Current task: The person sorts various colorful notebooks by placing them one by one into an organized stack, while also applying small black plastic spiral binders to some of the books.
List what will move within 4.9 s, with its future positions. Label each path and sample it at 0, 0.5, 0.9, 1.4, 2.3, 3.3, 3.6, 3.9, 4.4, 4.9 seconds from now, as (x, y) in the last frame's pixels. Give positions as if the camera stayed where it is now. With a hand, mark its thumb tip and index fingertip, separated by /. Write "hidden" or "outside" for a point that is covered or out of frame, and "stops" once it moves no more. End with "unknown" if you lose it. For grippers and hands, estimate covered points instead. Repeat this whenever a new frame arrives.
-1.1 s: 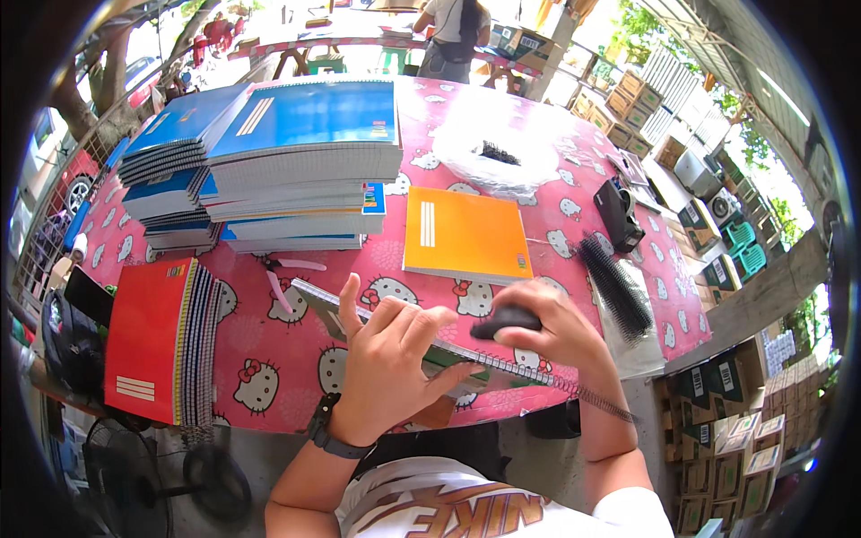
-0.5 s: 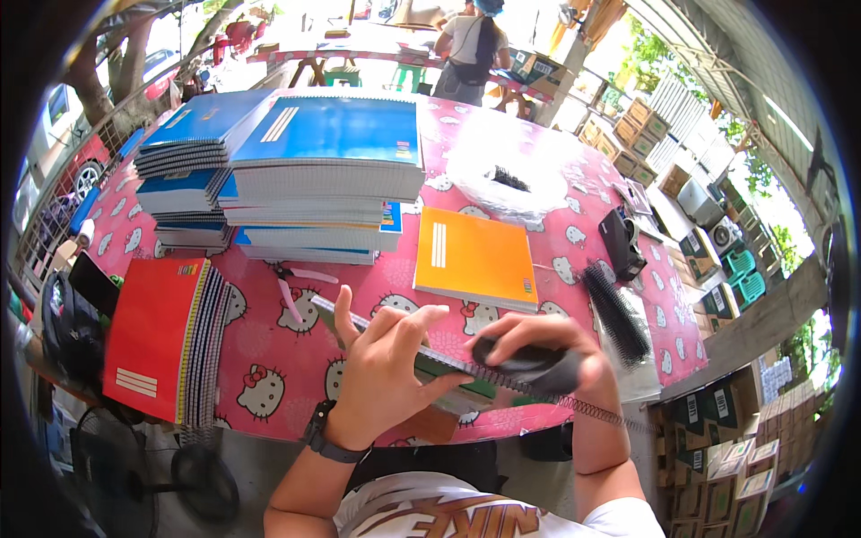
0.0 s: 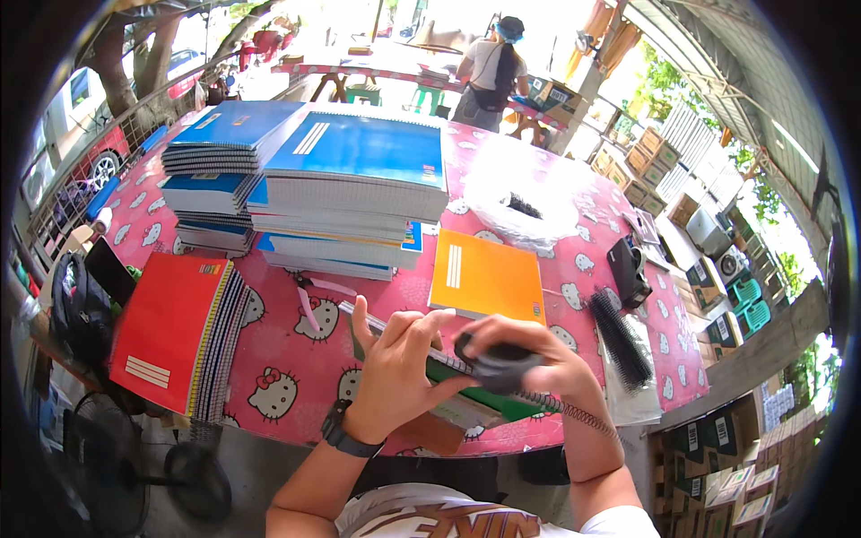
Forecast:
green notebook: (471, 387) (431, 373) (445, 380) (445, 379) (519, 404) (577, 411) (551, 431) (178, 318) (146, 328) (152, 323)
black curved coil-spinning tool: (500, 363) (481, 353) (465, 315) (439, 302) (514, 367) hidden hidden (507, 370) stops
black spiral coil: (525, 394) (488, 381) (479, 367) (473, 357) (526, 394) (540, 379) (537, 348) (180, 295) hidden hidden
left hand: (475, 381)/(447, 312) (390, 328)/(364, 281) (385, 325)/(363, 279) (372, 320)/(359, 287) (441, 347)/(442, 318) (553, 387)/(551, 363) (489, 346)/(482, 322) (43, 187)/(60, 175) (222, 255)/(220, 256) (223, 287)/(224, 269)
right hand: (525, 368)/(486, 346) (486, 362)/(461, 331) (464, 334)/(449, 312) (436, 315)/(420, 296) (511, 386)/(522, 348) (557, 399)/(576, 380) (600, 385)/(609, 343) (637, 345)/(633, 326) (549, 359)/(554, 351) (547, 348)/(548, 338)

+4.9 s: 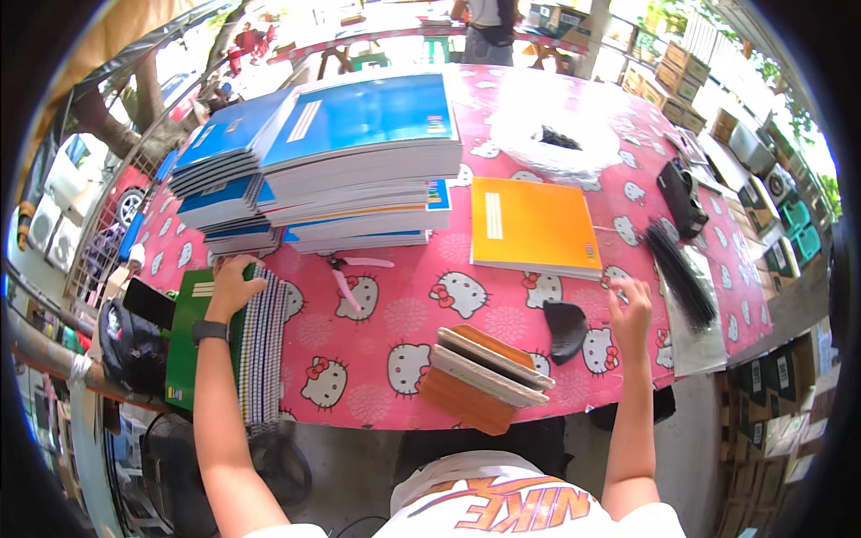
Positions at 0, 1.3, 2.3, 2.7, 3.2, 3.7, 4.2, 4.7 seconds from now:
orange notebook: (533, 226) (535, 223) (550, 340) (588, 364) (571, 366) (495, 360) (458, 337) (561, 364)
left hand: (262, 284)/(260, 266) (268, 280)/(263, 262) (423, 318)/(425, 275) (366, 279)/(343, 215) (397, 306)/(389, 233) (361, 312)/(367, 272) (317, 269)/(332, 280) (514, 376)/(485, 320)
right hand: (607, 297)/(607, 286) (487, 254)/(480, 249) (461, 455)/(445, 431) (572, 408)/(575, 379) (551, 409)/(555, 393) (511, 406)/(542, 365) (668, 279)/(669, 274) (685, 273)/(684, 267)

